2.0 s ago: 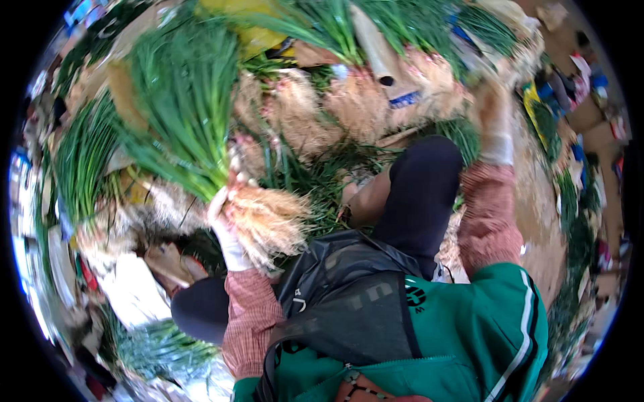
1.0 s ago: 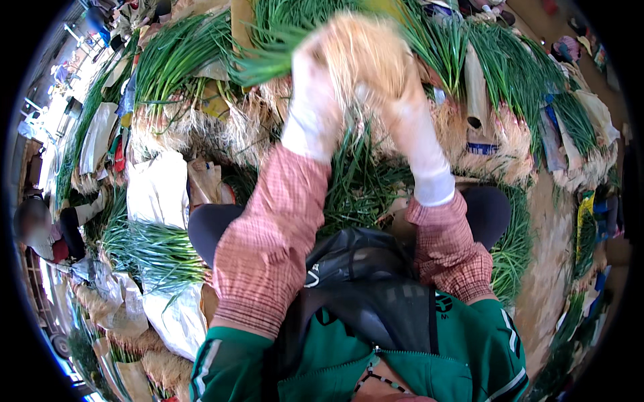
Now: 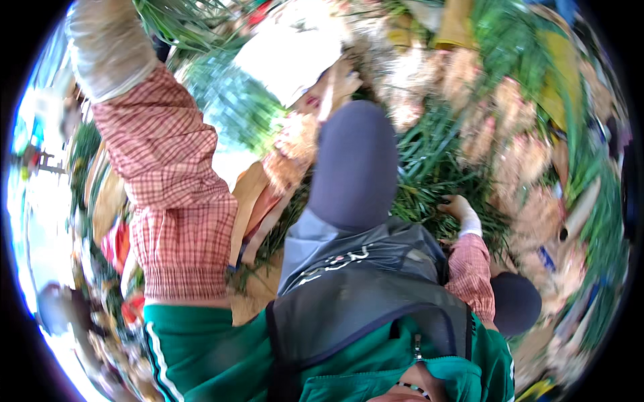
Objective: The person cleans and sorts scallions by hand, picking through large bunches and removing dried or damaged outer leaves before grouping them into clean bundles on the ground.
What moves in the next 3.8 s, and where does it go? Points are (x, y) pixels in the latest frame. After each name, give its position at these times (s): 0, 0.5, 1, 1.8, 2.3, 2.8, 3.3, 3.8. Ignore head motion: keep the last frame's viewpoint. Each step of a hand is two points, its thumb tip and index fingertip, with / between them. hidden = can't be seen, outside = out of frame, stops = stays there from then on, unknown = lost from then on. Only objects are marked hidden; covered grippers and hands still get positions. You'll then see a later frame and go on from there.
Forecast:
thick bunch of cleaned scallions: (181, 18) (216, 133) (241, 153) (233, 129) stops
folded tan-yellow sack: (456, 22) (456, 22) (456, 22) (457, 17) (495, 41) (460, 6) stops
left hand: outside (233, 139)/(235, 135) (257, 173)/(239, 177) (378, 62)/(380, 57) (397, 53)/(403, 53) (337, 20)/(321, 0) (400, 32)/(399, 29) outside
right hand: (439, 210)/(444, 198) (463, 194)/(469, 186) (450, 192)/(457, 186) (459, 55)/(469, 35) (516, 91)/(515, 83) (494, 78)/(498, 65) (403, 16)/(401, 25) (445, 25)/(437, 25)

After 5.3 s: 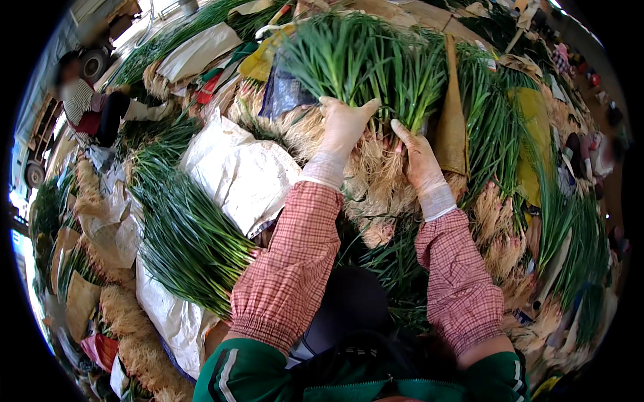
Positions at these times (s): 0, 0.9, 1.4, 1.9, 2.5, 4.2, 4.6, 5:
large bunch of uncleaned scallions: (367, 90) (496, 169) (495, 176) stops
small bunch of thin scallions: hidden hidden (468, 200) (447, 216) (437, 203) (409, 209) (439, 220) (439, 225)
left hand: (378, 101)/(324, 101) (484, 185)/(475, 176) (439, 265)/(440, 253) (445, 253)/(452, 256) (429, 252)/(431, 252) (440, 251)/(447, 239) (447, 255)/(450, 257) (439, 254)/(440, 257)
right hand: (397, 126)/(393, 129) (510, 212)/(505, 210) (471, 218)/(472, 219) (427, 283)/(431, 280) (442, 234)/(445, 220) (496, 244)/(492, 241) (473, 258)/(481, 229) (476, 272)/(476, 263)

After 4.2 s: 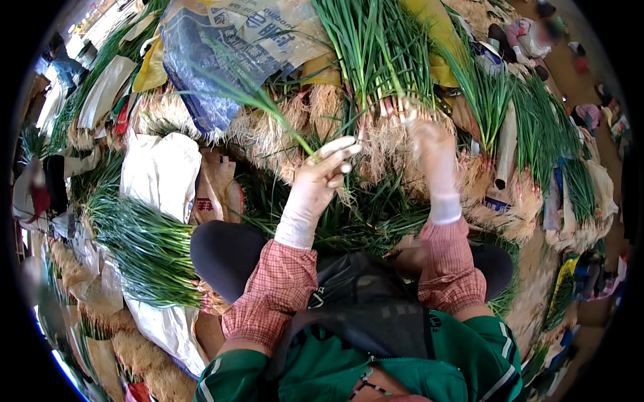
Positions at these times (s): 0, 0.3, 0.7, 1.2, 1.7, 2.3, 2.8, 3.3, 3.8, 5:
small bunch of thin scallions: (287, 126) (325, 125) (324, 129) (412, 104) (550, 293) hidden hidden hidden hidden hidden
medium bunch of cleaned scallions: hidden hidden hidden hidden (362, 93) (346, 122) (279, 112) (309, 115) (343, 116) (329, 118)
left hand: (337, 153)/(345, 141) (350, 156)/(357, 157) (338, 157)/(344, 160) (371, 184)/(369, 169) (350, 121)/(345, 122) (351, 171)/(363, 171) (291, 142)/(303, 141) (344, 141)/(357, 131) (357, 152)/(363, 155) (353, 153)/(356, 152)
right hand: (412, 132)/(408, 130) (373, 146)/(378, 118) (404, 167)/(402, 159) (413, 144)/(405, 141) (520, 283)/(521, 285) (377, 145)/(362, 144) (374, 179)/(368, 180) (407, 113)/(402, 116) (363, 137)/(361, 134) (370, 152)/(364, 157)

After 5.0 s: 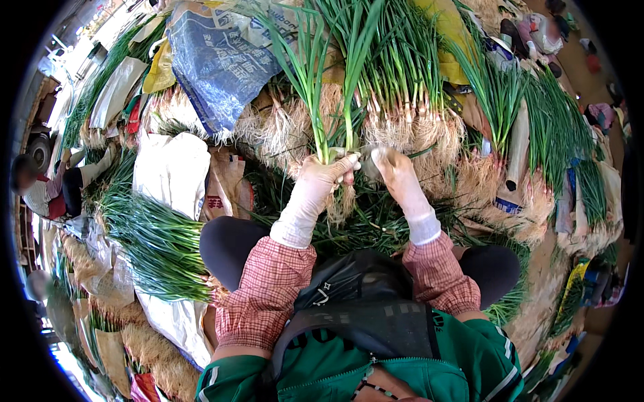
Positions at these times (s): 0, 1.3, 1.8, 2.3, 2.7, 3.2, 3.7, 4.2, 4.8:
medium bunch of cleaned scallions: (327, 121) (302, 118) (288, 115) (295, 122) (298, 122) (304, 122) (292, 112) (306, 117) (304, 120)
left hand: (352, 155)/(356, 154) (333, 150)/(333, 146) (321, 140)/(324, 134) (315, 148)/(332, 145) (326, 153)/(329, 152) (336, 158)/(332, 142) (314, 134)/(319, 134) (335, 140)/(340, 136) (330, 144)/(340, 138)
right hand: (369, 153)/(365, 158) (374, 173)/(371, 164) (376, 220)/(368, 216) (352, 203)/(346, 200) (337, 144)/(343, 141) (366, 118)/(363, 124) (370, 160)/(370, 157) (347, 168)/(346, 170) (360, 133)/(360, 132)

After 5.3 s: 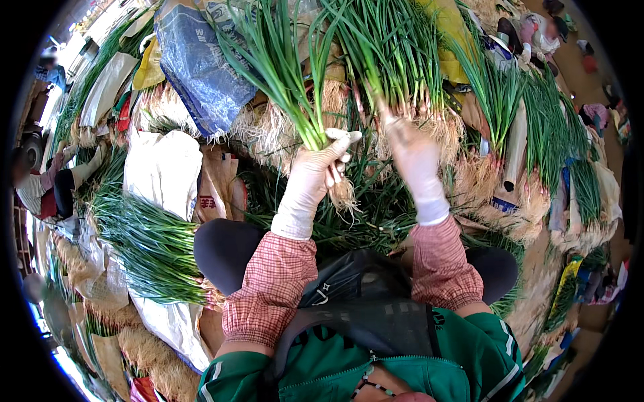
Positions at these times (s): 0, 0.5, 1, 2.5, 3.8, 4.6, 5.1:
medium bunch of cleaned scallions: (304, 113) (310, 111) (318, 110) (291, 121) (287, 117) (322, 115) (310, 125)
left hand: (344, 138)/(345, 135) (336, 148)/(332, 139) (344, 146)/(344, 139) (314, 157)/(314, 139) (313, 153)/(314, 143) (345, 157)/(339, 151) (337, 165)/(335, 148)
right hand: (384, 133)/(391, 132) (355, 135)/(353, 132) (353, 164)/(351, 169) (393, 114)/(392, 109) (351, 178)/(352, 173) (349, 134)/(341, 136) (351, 142)/(344, 140)

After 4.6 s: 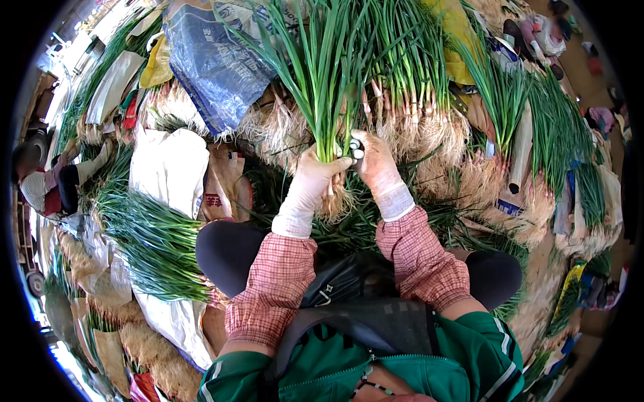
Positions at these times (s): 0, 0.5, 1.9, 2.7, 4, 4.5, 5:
medium bunch of cleaned scallions: (326, 116) (315, 125) (282, 114) (291, 123) (289, 122) (330, 106) (333, 114)
left hand: (349, 157)/(343, 152) (341, 165)/(339, 149) (323, 152)/(316, 138) (344, 158)/(332, 149) (318, 171)/(316, 146) (355, 147)/(362, 134) (366, 155)/(366, 148)
right hand: (353, 134)/(346, 136) (355, 143)/(348, 141) (379, 105)/(379, 116) (346, 135)/(344, 133) (361, 146)/(370, 113) (406, 107)/(411, 105) (369, 132)/(370, 131)

